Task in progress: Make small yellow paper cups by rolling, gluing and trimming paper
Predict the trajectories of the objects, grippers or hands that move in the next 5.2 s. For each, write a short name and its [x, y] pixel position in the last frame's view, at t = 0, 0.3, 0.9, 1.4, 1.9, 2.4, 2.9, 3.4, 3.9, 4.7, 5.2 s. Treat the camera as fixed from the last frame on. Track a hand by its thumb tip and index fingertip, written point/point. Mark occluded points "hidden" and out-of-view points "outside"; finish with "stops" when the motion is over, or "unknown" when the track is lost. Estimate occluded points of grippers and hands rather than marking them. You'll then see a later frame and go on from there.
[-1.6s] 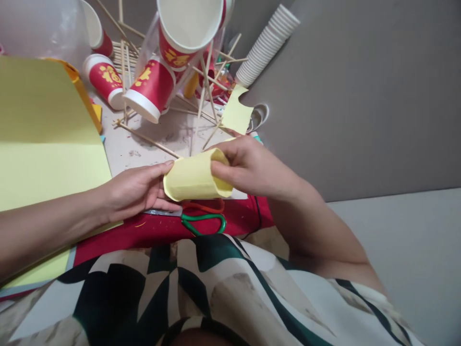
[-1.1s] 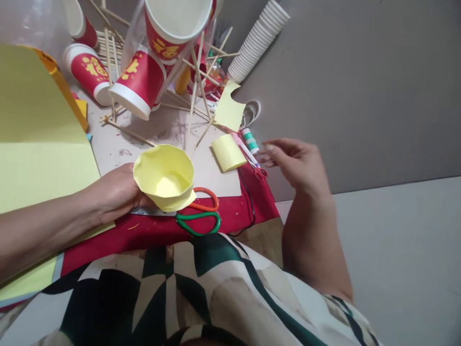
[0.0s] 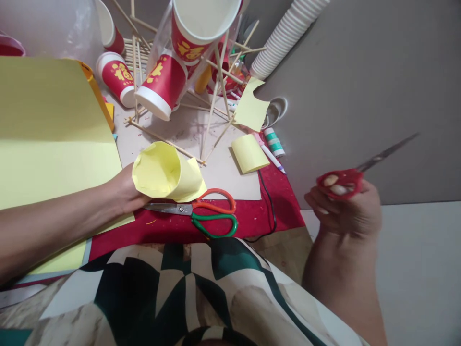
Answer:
yellow paper cup: [176, 190] [175, 200] [178, 212] [198, 166] [198, 146] [175, 155] [162, 151] [168, 155] [164, 152] [166, 152] [169, 157]
small red-handled scissors: [358, 171] [250, 170] [198, 163] [213, 144] [229, 123] [242, 136] [243, 162] [240, 168] [219, 174] stops
right hand: [318, 186]/[320, 187] [236, 188]/[240, 194] [183, 179]/[190, 182] unknown

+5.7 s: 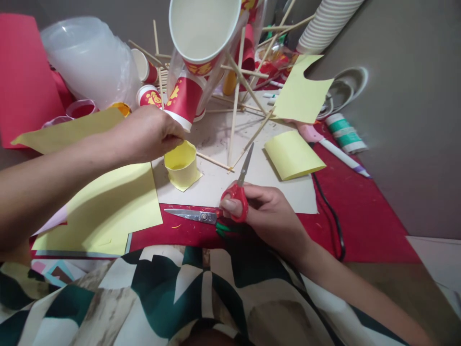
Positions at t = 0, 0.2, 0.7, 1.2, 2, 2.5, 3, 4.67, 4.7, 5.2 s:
yellow paper cup: [182, 165] [184, 165] [188, 166] [194, 163] [190, 165] [177, 167] [183, 186] [169, 188] [169, 189] [171, 198]
small red-handled scissors: [240, 185] [240, 185] [240, 186] [246, 184] [251, 170] [247, 173] [229, 173] [220, 183] [220, 184] [216, 190]
left hand: [179, 140]/[178, 148] [175, 142]/[171, 153] [185, 144]/[180, 152] [180, 144]/[181, 152] [188, 177]/[185, 136] [180, 176]/[188, 152] [183, 210]/[190, 153] [175, 150]/[186, 164] [175, 150]/[186, 164] [174, 161]/[189, 174]
right hand: [218, 201]/[227, 214] [217, 200]/[226, 214] [215, 203]/[227, 216] [220, 199]/[228, 211] [229, 179]/[225, 181] [230, 180]/[222, 179] [206, 179]/[202, 178] [207, 199]/[233, 201] [206, 200]/[234, 201] [206, 209]/[226, 206]

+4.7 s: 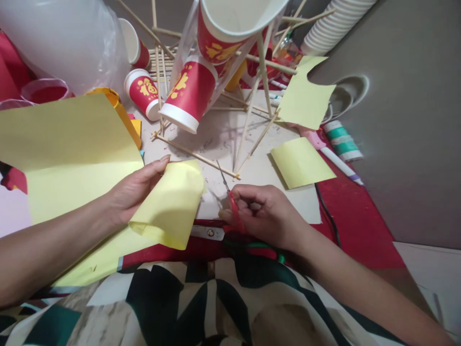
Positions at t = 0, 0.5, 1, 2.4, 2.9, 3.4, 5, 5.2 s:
yellow paper cup: [170, 204] [171, 211] [179, 214] [171, 217] [170, 215] [169, 214] [168, 220] [168, 221]
small red-handled scissors: [230, 196] [225, 203] stops
left hand: [178, 155]/[192, 172] [174, 167]/[191, 182] [184, 172]/[204, 174] [181, 171]/[203, 200] [182, 171]/[203, 204] [183, 169]/[204, 201] [180, 174]/[195, 194] [182, 175]/[194, 194]
right hand: [216, 216]/[248, 218] [214, 227]/[238, 223] [219, 219]/[245, 224] [212, 239]/[240, 229] [212, 235]/[239, 230] [214, 231]/[232, 231] [216, 236]/[245, 227] [217, 235]/[244, 228]

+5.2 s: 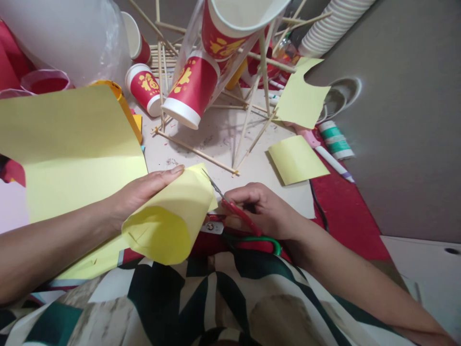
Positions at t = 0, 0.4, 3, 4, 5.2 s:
yellow paper cup: [169, 213] [170, 215] [174, 173] [179, 161] [180, 172]
small red-handled scissors: [225, 200] [225, 200] [233, 186] stops
left hand: [184, 168]/[195, 188] [187, 170]/[194, 185] [171, 157]/[178, 147] [181, 173]/[179, 134] [185, 186]/[194, 144]
right hand: [217, 228]/[243, 221] [217, 228]/[246, 220] [219, 208]/[247, 211] [215, 198]/[248, 208] [214, 200]/[250, 209]

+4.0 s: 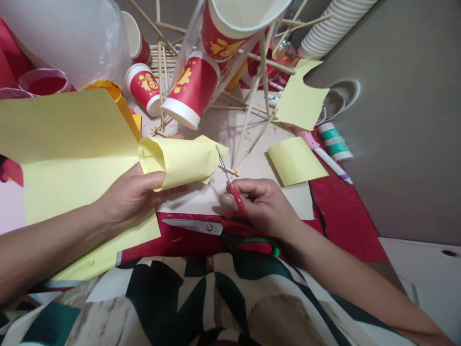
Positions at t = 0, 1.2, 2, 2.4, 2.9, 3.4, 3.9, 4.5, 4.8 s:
yellow paper cup: [179, 161] [179, 172] [179, 173] [179, 175] [180, 178] [180, 177] [177, 175] [178, 175] [178, 179]
left hand: [180, 174]/[179, 135] [184, 188]/[193, 145] [178, 191]/[188, 145] [183, 191]/[189, 150] [180, 198]/[189, 147] [184, 196]/[187, 144] [180, 191]/[183, 139] [181, 189]/[187, 141] [182, 190]/[187, 144]
right hand: [214, 199]/[247, 209] [214, 201]/[249, 210] [213, 211]/[241, 212] [214, 207]/[238, 212] [212, 206]/[242, 211] [214, 203]/[247, 210] [213, 203]/[247, 211] [214, 205]/[240, 211] [212, 209]/[249, 209]

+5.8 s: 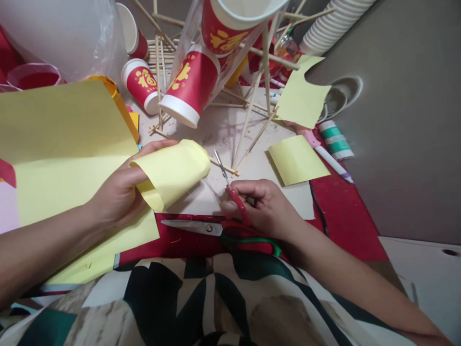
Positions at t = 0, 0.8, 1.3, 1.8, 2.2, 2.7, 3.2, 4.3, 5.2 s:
yellow paper cup: [172, 173] [182, 164] [180, 161] [176, 152] [178, 158] [180, 161] [179, 160] [181, 170] [180, 169]
left hand: [169, 168]/[178, 146] [185, 187]/[181, 134] [182, 170]/[185, 128] [171, 163]/[184, 137] [179, 172]/[188, 137] [180, 174]/[191, 139] [178, 173]/[192, 141] [181, 185]/[188, 145] [187, 183]/[196, 140]
right hand: [212, 208]/[246, 210] [213, 200]/[249, 208] [217, 205]/[238, 212] [220, 204]/[237, 213] [217, 208]/[235, 213] [216, 206]/[235, 213] [218, 200]/[242, 214] [217, 207]/[235, 213] [216, 206]/[237, 213]

